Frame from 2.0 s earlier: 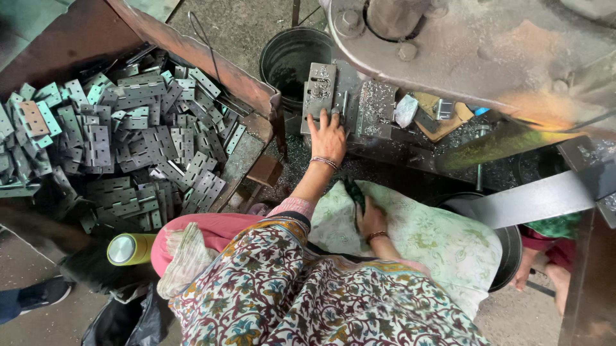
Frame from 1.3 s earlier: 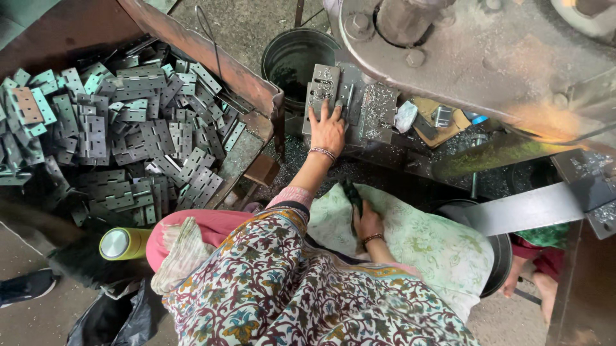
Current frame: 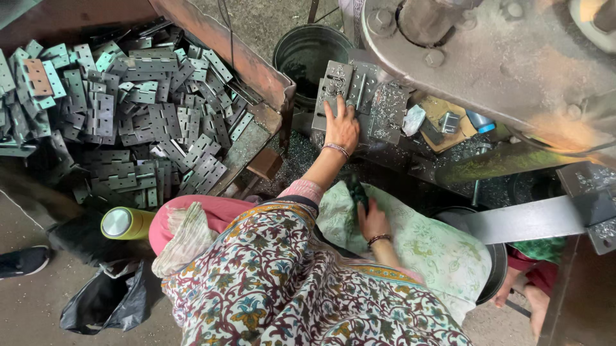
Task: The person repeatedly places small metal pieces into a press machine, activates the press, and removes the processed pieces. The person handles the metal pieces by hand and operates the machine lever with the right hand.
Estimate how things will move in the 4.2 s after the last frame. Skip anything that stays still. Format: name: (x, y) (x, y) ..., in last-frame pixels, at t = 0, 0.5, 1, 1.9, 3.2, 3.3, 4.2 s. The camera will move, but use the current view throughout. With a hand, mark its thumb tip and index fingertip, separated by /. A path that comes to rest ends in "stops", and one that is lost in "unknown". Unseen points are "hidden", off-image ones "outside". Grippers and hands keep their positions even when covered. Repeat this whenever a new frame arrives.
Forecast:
steel butt hinge: hidden hidden hidden (183, 149) (346, 123) (347, 126) (355, 112)
left hand: (356, 123)/(348, 116) (355, 123)/(350, 119) (359, 114)/(354, 112) (204, 140)/(200, 139) (326, 140)/(338, 132) (326, 149)/(335, 140) (351, 136)/(345, 134)

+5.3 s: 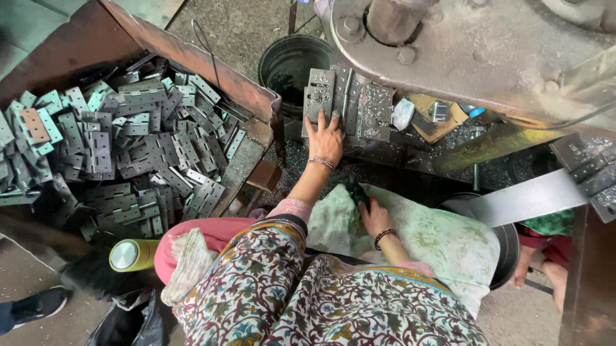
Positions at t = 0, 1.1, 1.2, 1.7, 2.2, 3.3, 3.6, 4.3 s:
steel butt hinge: (345, 106) (344, 99) (344, 97) (342, 97) (342, 92) (338, 118) (337, 132) (362, 129)
left hand: (341, 134)/(337, 130) (339, 126)/(337, 124) (339, 127)/(337, 124) (336, 119)/(333, 117) (339, 123)/(334, 121) (334, 151)/(329, 148) (331, 158)/(329, 154) (326, 130)/(323, 113)
right hand: (361, 201)/(368, 196) (359, 206)/(366, 196) (359, 206)/(365, 197) (358, 207)/(366, 201) (360, 203)/(367, 199) (361, 200)/(371, 199) (361, 204)/(371, 204) (373, 145)/(381, 130)

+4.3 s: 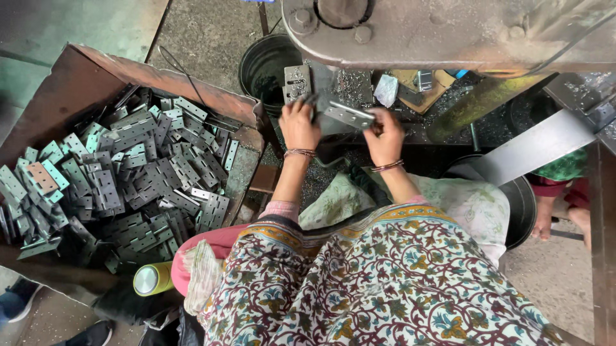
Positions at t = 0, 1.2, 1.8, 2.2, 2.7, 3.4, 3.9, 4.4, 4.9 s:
press lever with dark wrapped grip: (348, 167) (356, 183) (356, 177) (352, 177) (354, 177) (351, 176) (352, 173) (351, 179) (356, 171)
steel butt hinge: (350, 115) (326, 104) (328, 94) (326, 89) (327, 84) (323, 79) (325, 77) (326, 77) (324, 82)
left hand: (315, 121)/(309, 105) (328, 131)/(324, 130) (331, 116)/(324, 115) (327, 117)/(324, 114) (324, 105)/(322, 102) (327, 113)/(321, 112) (326, 109)/(321, 106) (330, 103)/(323, 104) (228, 138)/(220, 133)
right hand: (364, 128)/(369, 113) (362, 197)/(368, 184) (363, 189)/(371, 182) (362, 192)/(368, 181) (359, 191)/(367, 186) (361, 189)/(368, 179) (363, 186)/(370, 185) (359, 192)/(364, 184) (367, 188)/(376, 180)

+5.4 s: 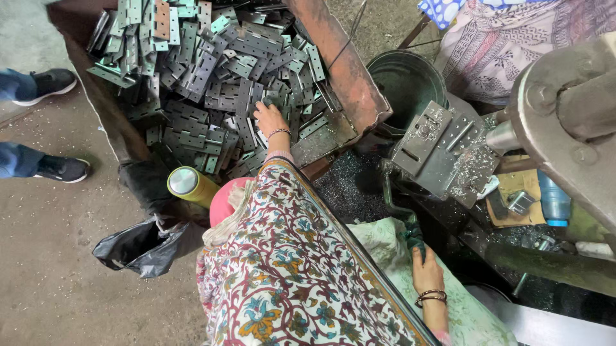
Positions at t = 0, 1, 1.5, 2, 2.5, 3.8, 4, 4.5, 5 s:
steel butt hinge: (267, 104) (404, 139) (429, 160) (436, 149) (442, 148) (446, 140) (451, 136) (450, 138) (433, 156)
left hand: (273, 113)/(271, 111) (394, 146)/(387, 132) (419, 180)/(414, 173) (420, 172)/(416, 168) (424, 165)/(419, 165) (426, 161)/(423, 157) (433, 157)/(426, 152) (430, 153)/(428, 149) (415, 185)/(406, 178)
right hand: (416, 248)/(425, 244) (411, 237)/(416, 240) (412, 239)/(420, 242) (405, 241)/(416, 243) (410, 238)/(415, 239) (402, 242)/(408, 238) (408, 240)/(413, 243) (401, 242)/(408, 239) (413, 237)/(418, 239)

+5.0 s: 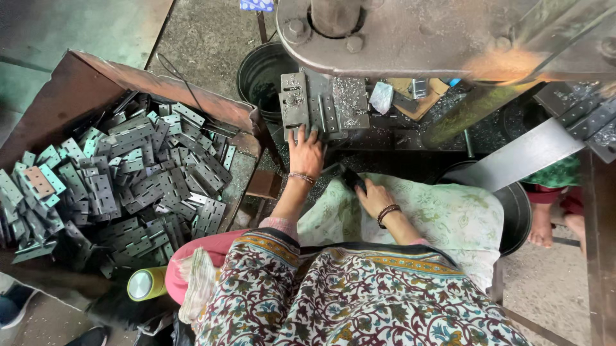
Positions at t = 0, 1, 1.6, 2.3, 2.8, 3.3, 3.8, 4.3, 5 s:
steel butt hinge: (321, 113) (331, 136) (317, 122) (319, 107) (319, 97) (320, 95) (318, 89) stops
left hand: (325, 146)/(317, 145) (314, 137)/(312, 132) (323, 145)/(313, 138) (320, 131)/(317, 130) (318, 123)/(317, 121) (316, 123)/(316, 118) (319, 117)/(315, 116) (318, 113)/(315, 110) (264, 123)/(254, 114)
right hand: (357, 186)/(366, 184) (349, 142)/(353, 132) (334, 148)/(326, 138) (354, 195)/(360, 183) (356, 191)/(364, 185) (358, 193)/(364, 185) (355, 197)/(361, 188) (353, 196)/(362, 190) (360, 195)/(369, 186)

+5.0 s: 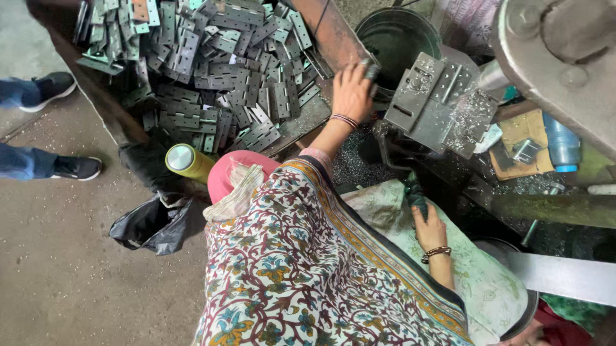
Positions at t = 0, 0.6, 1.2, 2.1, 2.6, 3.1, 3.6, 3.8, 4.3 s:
press lever with dark wrapped grip: (413, 185) (413, 181) (411, 183) (414, 184) (414, 186) (415, 188) (402, 195) stops
steel butt hinge: hidden (278, 88) (308, 67) (432, 114) (432, 114) (436, 113) (440, 109) (441, 103) (447, 94)
left hand: (374, 87)/(370, 74) (288, 100)/(282, 94) (323, 76)/(306, 75) (419, 141)/(414, 136) (418, 142)/(415, 135) (418, 143)/(414, 141) (424, 134)/(419, 132) (422, 133)/(420, 130) (426, 118)/(425, 115)
right hand: (414, 207)/(424, 203) (415, 208)/(425, 203) (412, 204)/(423, 201) (413, 203)/(428, 199) (412, 204)/(434, 185) (411, 206)/(429, 191) (403, 209)/(414, 200) stops

